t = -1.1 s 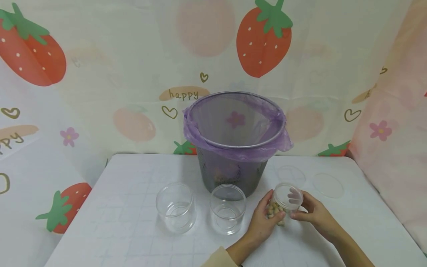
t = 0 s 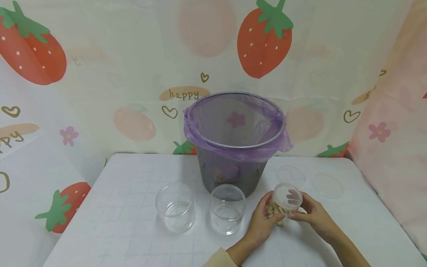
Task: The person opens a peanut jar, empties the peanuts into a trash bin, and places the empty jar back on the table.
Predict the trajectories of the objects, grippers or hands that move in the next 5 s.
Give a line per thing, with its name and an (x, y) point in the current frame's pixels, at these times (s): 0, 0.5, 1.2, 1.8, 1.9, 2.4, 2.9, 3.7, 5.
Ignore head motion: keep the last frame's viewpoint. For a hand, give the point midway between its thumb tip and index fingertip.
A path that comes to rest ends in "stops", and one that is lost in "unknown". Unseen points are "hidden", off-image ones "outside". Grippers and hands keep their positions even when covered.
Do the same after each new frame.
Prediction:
clear plastic peanut jar: (282, 205) (282, 205) (285, 201) (286, 198) (286, 196) (277, 192) (261, 189) (237, 191) (236, 194)
clear round jar lid: (288, 196) (287, 196) (292, 189) (292, 184) (292, 183) (282, 179) (265, 175) (239, 177) (238, 181)
left hand: (271, 196) (272, 196) (275, 191) (274, 188) (274, 188) (265, 184) (251, 182) (228, 184) (231, 190)
right hand: (282, 197) (281, 197) (286, 193) (285, 190) (286, 189) (277, 183) (261, 183) (239, 184) (240, 179)

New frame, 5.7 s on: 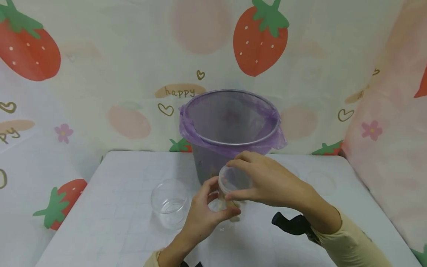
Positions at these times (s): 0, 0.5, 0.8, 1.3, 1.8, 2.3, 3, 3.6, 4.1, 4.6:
clear plastic peanut jar: (233, 194) (232, 194) (232, 194) (231, 194) (232, 197) (233, 196) (233, 195) (233, 196) (235, 200) (237, 205)
clear round jar lid: (236, 180) (235, 181) (234, 181) (234, 180) (236, 182) (239, 183) (238, 182) (238, 182) (242, 183) (253, 178)
right hand: (223, 180) (223, 181) (223, 182) (223, 183) (226, 192) (226, 183) (224, 181) (224, 184) (229, 185) (243, 183)

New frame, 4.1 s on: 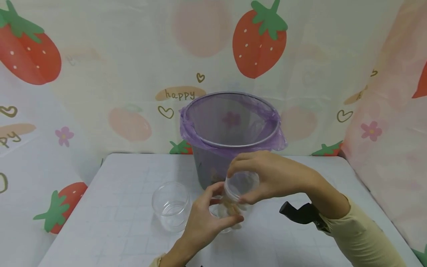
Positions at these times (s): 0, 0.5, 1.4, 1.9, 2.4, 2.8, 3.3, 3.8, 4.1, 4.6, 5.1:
clear round jar lid: (243, 185) (254, 180) (252, 175) (253, 171) (254, 168) (255, 165) (263, 158) (271, 153) (276, 150) (283, 144) (295, 140)
left hand: (232, 195) (232, 198) (230, 195) (229, 194) (229, 195) (229, 195) (230, 195) (229, 195) (229, 195) (228, 195) (223, 194)
right hand: (230, 187) (244, 185) (238, 179) (239, 174) (240, 171) (241, 169) (250, 162) (258, 158) (263, 155) (270, 150) (281, 144)

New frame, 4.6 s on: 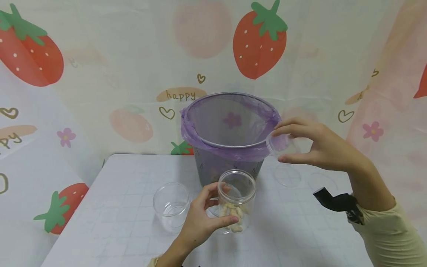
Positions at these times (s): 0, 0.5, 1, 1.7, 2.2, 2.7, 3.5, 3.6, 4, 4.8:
clear plastic peanut jar: (236, 202) (232, 201) (228, 198) (229, 195) (230, 194) (231, 193) (235, 193) stops
clear round jar lid: (283, 145) (295, 141) (308, 149) (307, 173) (301, 188) (298, 200) (296, 206) stops
left hand: (228, 195) (224, 194) (222, 192) (223, 190) (223, 189) (224, 188) (229, 188) stops
right hand: (270, 150) (281, 144) (294, 149) (292, 170) (285, 185) (283, 194) (279, 201) stops

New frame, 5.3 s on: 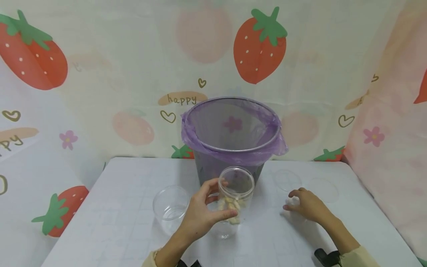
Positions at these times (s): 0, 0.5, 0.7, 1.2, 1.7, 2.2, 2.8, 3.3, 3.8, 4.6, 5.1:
clear plastic peanut jar: (234, 196) (235, 196) (235, 196) (235, 196) (234, 197) (235, 197) (234, 197) (233, 197) (232, 197) (225, 191) (211, 182)
right hand: (278, 197) (288, 176) (290, 170) (293, 148) (288, 131) (278, 122) (268, 120) stops

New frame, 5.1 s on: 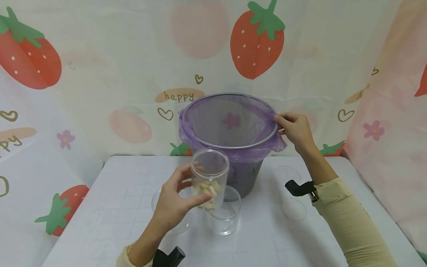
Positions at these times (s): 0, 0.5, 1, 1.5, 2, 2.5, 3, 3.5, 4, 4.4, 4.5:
clear plastic peanut jar: (209, 179) (190, 159) (173, 140) (165, 126) (161, 113) (160, 108) (163, 105) (164, 104) (169, 102) stops
left hand: (203, 176) (186, 158) (170, 139) (163, 123) (162, 115) (162, 110) (167, 108) (169, 108) (171, 105) stops

